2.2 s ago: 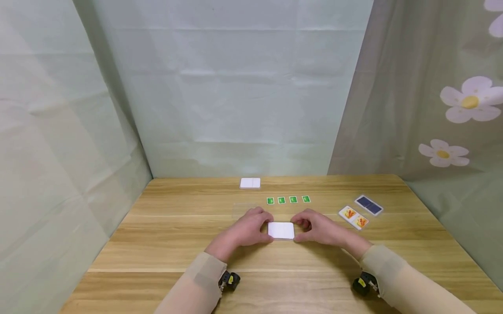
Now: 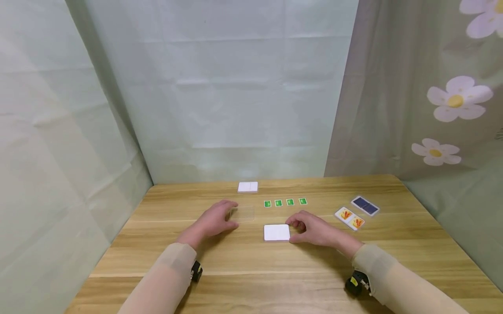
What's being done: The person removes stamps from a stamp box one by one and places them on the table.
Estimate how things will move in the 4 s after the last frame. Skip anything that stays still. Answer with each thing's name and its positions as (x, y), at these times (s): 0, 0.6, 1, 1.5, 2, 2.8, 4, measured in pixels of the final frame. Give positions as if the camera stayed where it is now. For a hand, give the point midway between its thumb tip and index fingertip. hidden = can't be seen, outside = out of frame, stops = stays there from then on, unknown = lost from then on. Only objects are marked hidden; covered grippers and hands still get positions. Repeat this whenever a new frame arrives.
clear plastic lid: (243, 212) (244, 212) (245, 213) (255, 215) (270, 223) (273, 230) (276, 232)
left hand: (229, 215) (229, 214) (230, 214) (240, 216) (254, 222) (259, 230) (262, 234)

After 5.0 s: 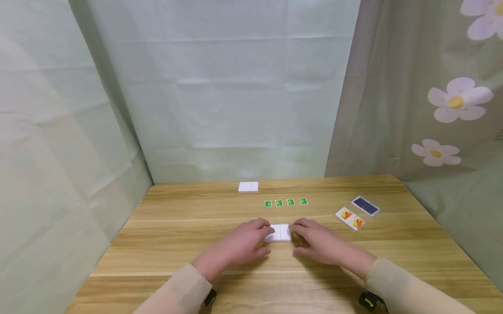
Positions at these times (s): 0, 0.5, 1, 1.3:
white stamp box: (277, 233) (277, 232) (272, 231) (265, 227)
clear plastic lid: (277, 232) (277, 231) (272, 230) (265, 226)
left hand: (263, 241) (263, 253) (258, 253) (253, 248)
right hand: (282, 241) (281, 251) (275, 251) (269, 246)

